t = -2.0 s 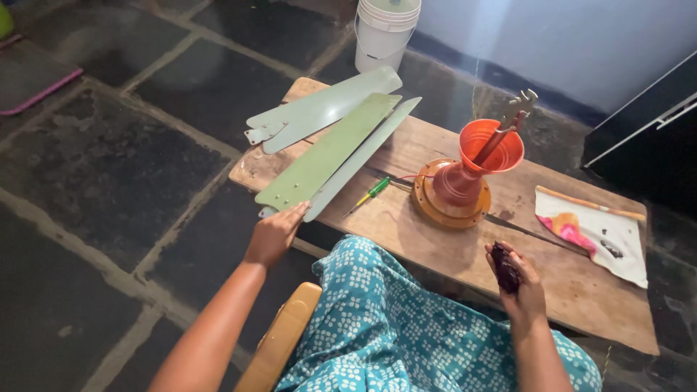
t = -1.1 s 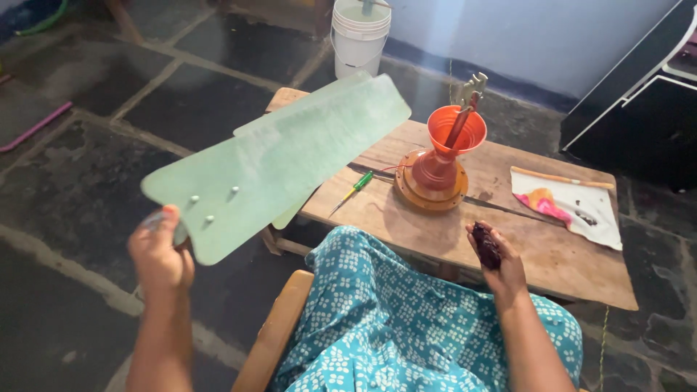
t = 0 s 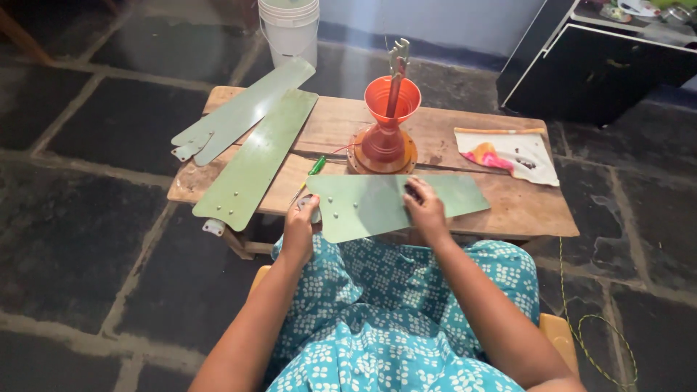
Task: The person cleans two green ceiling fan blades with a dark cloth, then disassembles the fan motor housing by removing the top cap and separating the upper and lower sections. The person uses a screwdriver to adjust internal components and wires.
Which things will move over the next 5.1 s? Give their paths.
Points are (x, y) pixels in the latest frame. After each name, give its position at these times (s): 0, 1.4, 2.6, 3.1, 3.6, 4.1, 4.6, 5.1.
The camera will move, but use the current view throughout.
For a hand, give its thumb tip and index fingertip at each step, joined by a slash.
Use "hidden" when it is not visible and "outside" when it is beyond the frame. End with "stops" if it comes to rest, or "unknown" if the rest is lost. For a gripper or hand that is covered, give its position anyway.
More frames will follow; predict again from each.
dark maroon cloth: (413, 193) (308, 214) (417, 185) (386, 207) (393, 183) (432, 173) (476, 185) (412, 186)
left hand: (316, 198)/(328, 196) (280, 200)/(324, 204) (326, 206)/(333, 204) (324, 202)/(331, 202) (314, 206)/(320, 211) stops
right hand: (404, 195)/(408, 178) (319, 232)/(300, 220) (423, 195)/(413, 178) (403, 226)/(386, 208) (406, 204)/(392, 187) (441, 187)/(430, 171) (474, 190)/(473, 179) (419, 213)/(410, 192)

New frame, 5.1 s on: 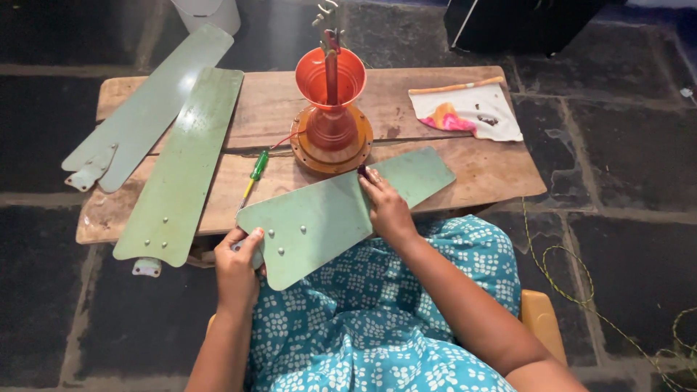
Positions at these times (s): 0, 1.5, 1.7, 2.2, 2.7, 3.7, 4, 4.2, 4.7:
pale green ceiling fan blade: (344, 212) (357, 223) (360, 218) (344, 225) (354, 220) (183, 248) (101, 192) (131, 164) (172, 152)
dark maroon cloth: (365, 174) (425, 180) (327, 231) (374, 172) (268, 278) (428, 150) (422, 148) (420, 148) (405, 152)
left hand: (259, 230)/(265, 228) (308, 301)/(322, 281) (306, 300)/(311, 283) (285, 300)/(290, 291) (279, 295)/(274, 228) outside outside (47, 267)/(55, 268) (118, 235)/(121, 239)
right hand: (378, 202)/(364, 180) (427, 185)/(417, 166) (364, 248)/(343, 233) (385, 178)/(371, 169) (306, 289)/(283, 285) (436, 140)/(428, 133) (431, 137)/(424, 129) (428, 137)/(421, 130) (411, 140)/(405, 136)

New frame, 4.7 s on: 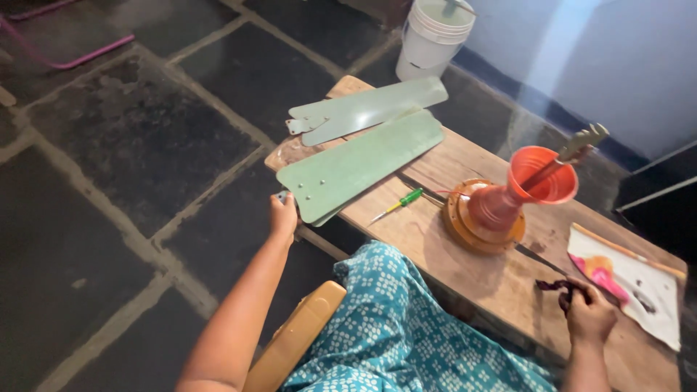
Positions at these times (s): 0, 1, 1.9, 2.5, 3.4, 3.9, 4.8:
pale green ceiling fan blade: (368, 109) (367, 106) (404, 41) outside (547, 303) (517, 290) (526, 300)
dark maroon cloth: (561, 292) (556, 288) (555, 296) (621, 332) (578, 337) (586, 341) (557, 280)
left hand: (291, 195)/(289, 198) (301, 125)/(291, 131) (322, 56)/(317, 52) outside (413, 240)/(444, 238) (421, 246)/(431, 246) (430, 252)/(440, 254)
right hand: (576, 286)/(571, 278) (569, 281)/(565, 275) (569, 291)/(564, 283) (667, 329)/(639, 313) (582, 306)/(579, 311) (578, 332)/(577, 319) (597, 276)/(597, 265)

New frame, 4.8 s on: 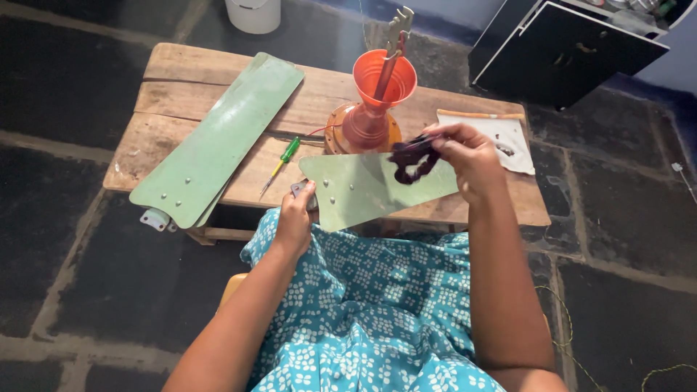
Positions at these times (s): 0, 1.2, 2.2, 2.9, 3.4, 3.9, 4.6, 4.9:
pale green ceiling fan blade: (383, 185) (387, 180) (395, 179) (393, 186) (394, 186) (407, 183) (395, 178) (392, 180)
dark maroon cloth: (414, 158) (369, 167) (388, 193) (315, 186) (317, 195) (373, 188) (401, 177) (358, 171)
left hand: (310, 184)/(323, 182) (298, 176)/(321, 178) (302, 177)/(325, 180) (288, 175)/(319, 176) (282, 175)/(321, 177) (324, 182)/(331, 185) (334, 190)/(332, 181) (326, 193)/(323, 181)
right hand: (440, 141)/(436, 131) (370, 163)/(366, 147) (395, 203)/(385, 179) (327, 194)/(307, 173) (326, 207)/(310, 189) (379, 196)/(371, 174) (408, 192)/(400, 164) (374, 187)/(352, 165)

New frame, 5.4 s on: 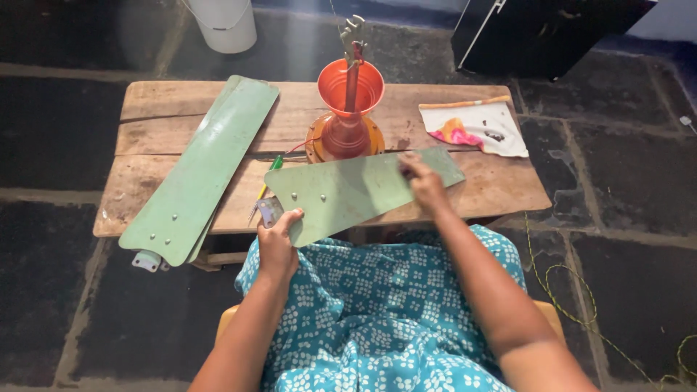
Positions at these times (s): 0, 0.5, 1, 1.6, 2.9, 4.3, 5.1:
pale green ceiling fan blade: (363, 189) (354, 192) (356, 193) (351, 193) (356, 190) (347, 192) (328, 200)
dark maroon cloth: (407, 168) (433, 153) (424, 165) (431, 188) (438, 174) (544, 202) (513, 296)
left hand: (296, 211)/(294, 202) (292, 212)/(288, 202) (290, 210)/(287, 200) (289, 213)/(285, 200) (290, 207)/(290, 199) (242, 203)/(262, 196) (263, 216)/(283, 184)
right hand: (417, 178)/(401, 158) (440, 159)/(427, 139) (430, 169)/(423, 150) (431, 175)/(421, 167) (439, 177)/(438, 167) (552, 214)/(547, 196) (573, 296)/(571, 288)

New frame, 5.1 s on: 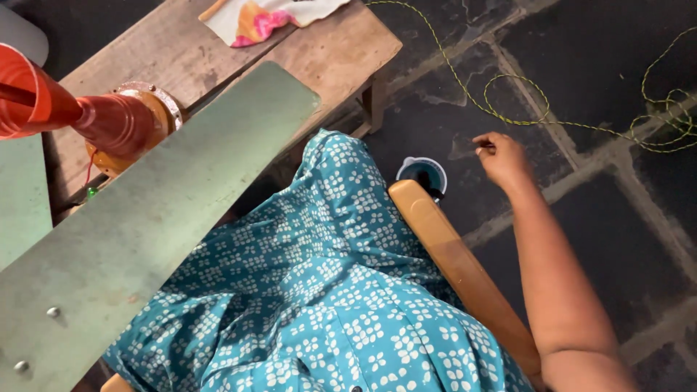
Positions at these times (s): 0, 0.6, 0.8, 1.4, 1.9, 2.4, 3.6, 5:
pale green ceiling fan blade: (147, 223) outside outside outside (21, 279) outside stops
orange fan motor housing with downrod: (114, 125) (114, 125) (114, 125) (114, 125) (114, 125) (114, 125) (156, 141) (101, 159)
left hand: outside outside outside outside (14, 388)/outside (64, 182)/outside (134, 168)/(116, 120) outside
right hand: (480, 152)/(477, 142) (419, 167)/(412, 148) (360, 185)/(351, 163) (296, 185)/(298, 162) (301, 188)/(305, 166) (203, 148)/(202, 122) (212, 126)/(223, 119) (119, 86)/(122, 80)

